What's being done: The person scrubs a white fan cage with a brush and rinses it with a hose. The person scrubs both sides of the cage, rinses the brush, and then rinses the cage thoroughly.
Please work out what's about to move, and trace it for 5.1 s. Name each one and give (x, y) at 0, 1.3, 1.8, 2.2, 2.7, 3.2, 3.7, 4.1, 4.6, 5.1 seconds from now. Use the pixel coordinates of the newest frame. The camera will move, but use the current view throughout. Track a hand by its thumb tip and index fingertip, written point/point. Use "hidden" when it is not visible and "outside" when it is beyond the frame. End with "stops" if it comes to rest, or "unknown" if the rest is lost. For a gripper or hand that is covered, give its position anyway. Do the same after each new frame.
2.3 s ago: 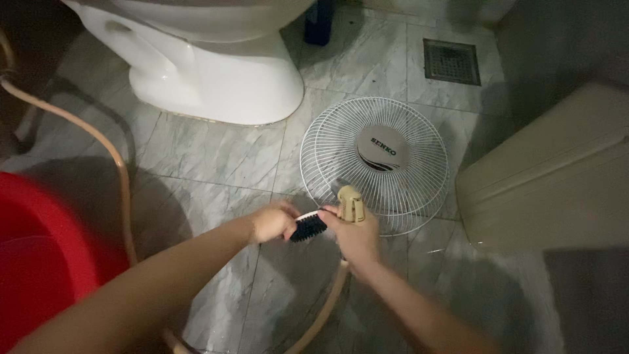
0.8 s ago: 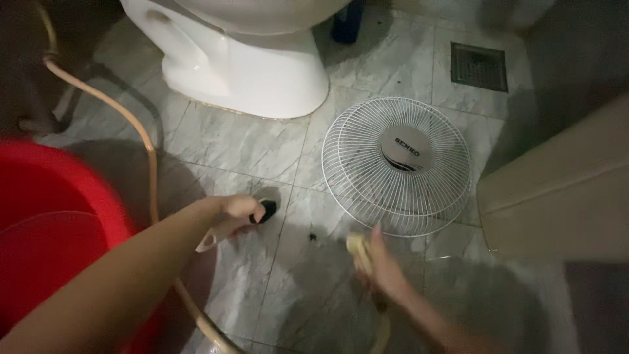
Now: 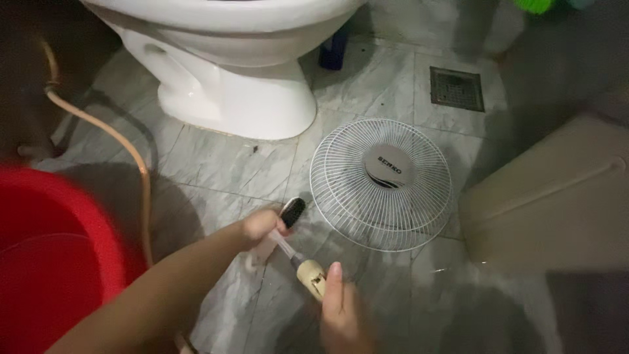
white scrub brush with black bristles: (274, 231) (274, 232) (262, 237) (255, 219) (273, 180) (288, 179) (293, 177) (303, 172) (300, 167) (302, 192)
beige hose with spray nozzle: (313, 277) (332, 265) (333, 255) (343, 243) (343, 240) (514, 213) (523, 229) (432, 227) (355, 262) (459, 252)
left hand: (282, 228)/(289, 229) (296, 203)/(288, 233) (283, 207)/(290, 217) (276, 194)/(278, 205) (278, 161)/(281, 173) (292, 176)/(295, 170) (297, 179)/(296, 175) (305, 172)/(308, 171) (305, 169)/(308, 168) (307, 199)/(303, 207)
right hand: (333, 282)/(337, 266) (359, 249)/(327, 277) (367, 244)/(329, 269) (378, 231)/(340, 258) (377, 228)/(341, 249) (515, 206)/(503, 217) (529, 239)/(506, 235) (439, 225)/(428, 229) (358, 234)/(350, 244) (473, 250)/(448, 251)

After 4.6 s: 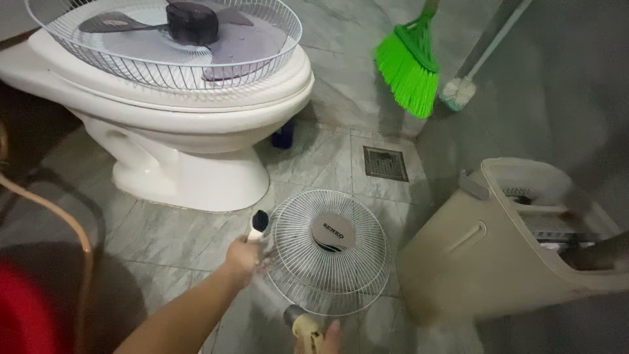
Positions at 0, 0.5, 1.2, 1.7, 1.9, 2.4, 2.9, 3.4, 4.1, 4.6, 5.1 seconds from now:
white scrub brush with black bristles: (255, 240) (256, 263) (262, 252) (291, 259) (292, 261) (334, 274) (308, 246) (302, 245) (287, 236) (307, 182) (295, 226)
beige hose with spray nozzle: (308, 331) (396, 311) (361, 341) (393, 333) outside outside (351, 322) (346, 305) (384, 298) (381, 232) (338, 286)
left hand: (259, 242)/(261, 240) (261, 270)/(257, 279) (263, 261)/(264, 269) (293, 274)/(293, 273) (294, 275)/(293, 280) (338, 283)/(335, 289) (311, 256)/(312, 254) (308, 255)/(310, 253) (292, 240)/(293, 251) (306, 191)/(307, 195) (304, 232)/(306, 231)
right hand: (309, 301)/(303, 313) (407, 307)/(388, 311) (382, 332)/(363, 338) (413, 334)/(385, 341) outside outside (373, 319)/(341, 334) (361, 298)/(339, 310) (399, 287)/(382, 291) (363, 226)/(370, 230) (325, 291)/(327, 296)

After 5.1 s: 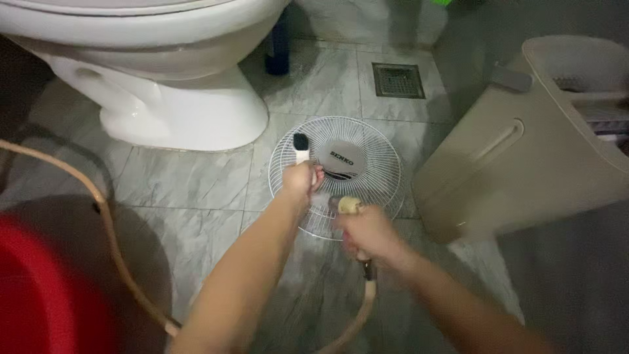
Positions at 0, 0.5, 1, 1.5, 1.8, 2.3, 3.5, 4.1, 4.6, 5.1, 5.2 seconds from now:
white scrub brush with black bristles: (303, 159) (315, 164) (308, 166) (360, 192) (381, 171) (353, 209) (353, 227) (365, 256) (393, 205) (390, 205) (395, 190)
beige hose with spray nozzle: (351, 211) (361, 194) (375, 242) (392, 269) stops
left hand: (313, 165)/(315, 164) (313, 167)/(320, 172) (308, 171)/(310, 176) (355, 206)/(361, 201) (320, 217)/(316, 179) (320, 218)/(315, 172) (303, 210)/(317, 176) (294, 215)/(313, 180) (300, 210)/(315, 178) stops
right hand: (338, 220)/(341, 225) (344, 198)/(350, 207) (364, 241)/(368, 245) (359, 194)/(354, 201) (383, 178)/(385, 164) (363, 226)/(347, 200) (369, 241)/(347, 218) (377, 262)/(356, 245) (394, 226)/(391, 194) (396, 224)/(388, 195) (399, 212)/(396, 184)

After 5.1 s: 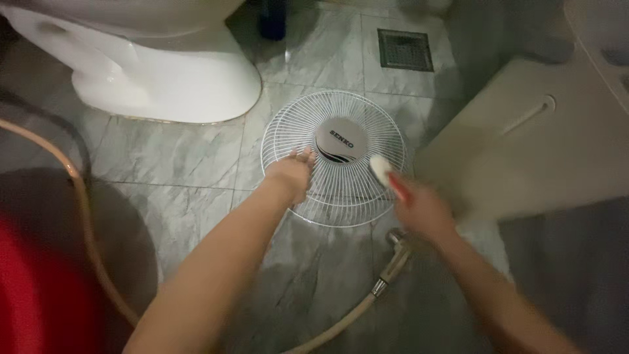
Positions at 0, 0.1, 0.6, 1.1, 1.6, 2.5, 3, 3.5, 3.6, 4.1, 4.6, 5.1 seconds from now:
white scrub brush with black bristles: (393, 182) (401, 166) (383, 168) (406, 157) (376, 146) (319, 201) (363, 243) (348, 252) (338, 252) (345, 259) stops
beige hose with spray nozzle: (396, 258) (396, 258) (396, 258) (396, 258) (396, 258) (396, 258) (396, 258) (396, 258) (396, 258) (407, 251) (398, 214) (388, 198)
left hand: (297, 191)/(313, 153) (301, 188)/(313, 151) (295, 189)/(314, 153) (291, 192)/(312, 157) (297, 173)/(303, 123) (303, 173)/(311, 132) (301, 176)/(318, 141) (301, 201)/(326, 162) (302, 202)/(330, 163) (315, 204)/(350, 171) (357, 226)/(367, 174) (362, 187)/(370, 164)
right hand: (399, 202)/(392, 172) (402, 189)/(401, 160) (390, 190)/(389, 165) (402, 172)/(404, 166) (376, 168)/(375, 155) (331, 226)/(309, 205) (369, 249)/(349, 238) (357, 236)/(343, 240) (360, 234)/(353, 233) (401, 236)/(402, 243) (382, 224)/(385, 228) (377, 209)/(378, 210)

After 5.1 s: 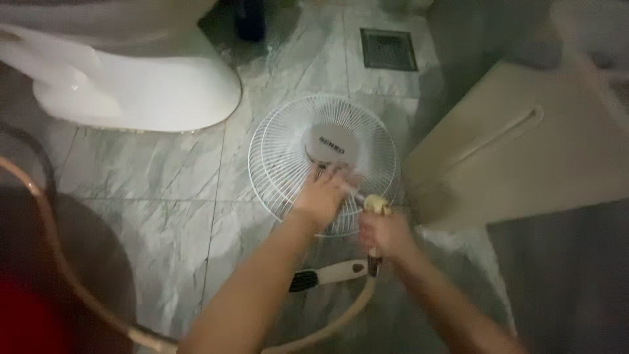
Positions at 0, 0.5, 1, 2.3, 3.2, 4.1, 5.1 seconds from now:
white wire fan cage: (322, 163) (323, 162) (321, 162) (322, 155) (331, 151) (359, 89) (330, 139)
beige hose with spray nozzle: (375, 212) (378, 216) (388, 218) (392, 220) (409, 231) (431, 156) (394, 148)
left hand: (348, 195)/(355, 171) (327, 241)/(358, 198) (327, 233)/(357, 193) (309, 192)/(314, 195) (335, 202)/(336, 165) (378, 117)/(389, 65) (278, 166)/(276, 156)
right hand: (363, 217)/(365, 218) (364, 220)/(368, 222) (373, 221)/(380, 223) (372, 216)/(378, 221) (389, 234)/(396, 238) (404, 170)/(410, 183) (376, 169)/(379, 179)

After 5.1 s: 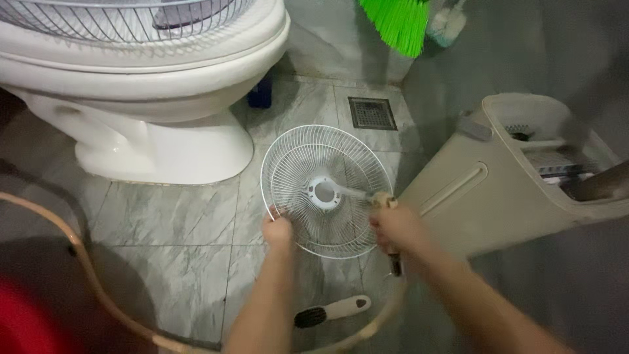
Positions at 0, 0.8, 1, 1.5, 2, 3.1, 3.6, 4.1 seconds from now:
beige hose with spray nozzle: (384, 207) (403, 224) (408, 231) (420, 214) (402, 224) (403, 208) (428, 192) (440, 206)
left hand: (281, 216)/(279, 207) (281, 226)/(255, 213) (304, 228)/(297, 210) (340, 251)/(339, 245) (331, 259)/(336, 236) (326, 253)/(318, 224) (327, 266)/(325, 226) (329, 260)/(323, 223)
right hand: (370, 222)/(373, 230) (397, 244)/(405, 244) (397, 238)/(402, 246) (407, 216)/(414, 226) (404, 251)/(405, 249) (400, 227)/(398, 224) (412, 205)/(415, 207) (426, 222)/(429, 227)

